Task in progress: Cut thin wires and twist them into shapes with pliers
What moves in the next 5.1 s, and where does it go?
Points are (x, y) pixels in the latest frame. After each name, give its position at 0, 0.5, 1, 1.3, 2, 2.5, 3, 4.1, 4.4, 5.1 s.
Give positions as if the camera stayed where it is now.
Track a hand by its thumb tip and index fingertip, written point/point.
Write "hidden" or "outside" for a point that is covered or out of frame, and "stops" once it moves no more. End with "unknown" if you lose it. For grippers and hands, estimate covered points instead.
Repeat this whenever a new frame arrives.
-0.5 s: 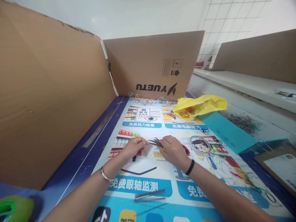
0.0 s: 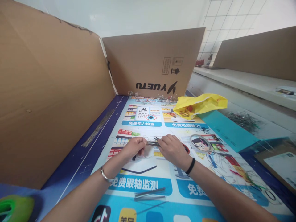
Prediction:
needle-nose pliers with yellow-black handles: (160, 142) (160, 141) (160, 142) (160, 142) (159, 141) (159, 143) (158, 142) (164, 137) (162, 138) (162, 139)
small bunch of thin dark wires: (153, 144) (153, 144) (153, 144) (152, 143) (152, 142) (152, 141) (149, 146) (158, 140) stops
left hand: (148, 142)/(145, 148) (148, 143)/(144, 147) (148, 143)/(145, 147) (148, 143)/(145, 147) (148, 143)/(146, 145) (147, 142)/(146, 144) (147, 137)/(145, 140) (152, 144)/(151, 147) stops
right hand: (159, 145)/(160, 145) (160, 146)/(159, 145) (160, 145)/(159, 145) (159, 146)/(158, 145) (159, 145)/(159, 145) (159, 146)/(159, 146) (152, 150)/(157, 143) (161, 141)/(159, 139) (159, 144)/(158, 142) (159, 144)/(159, 144)

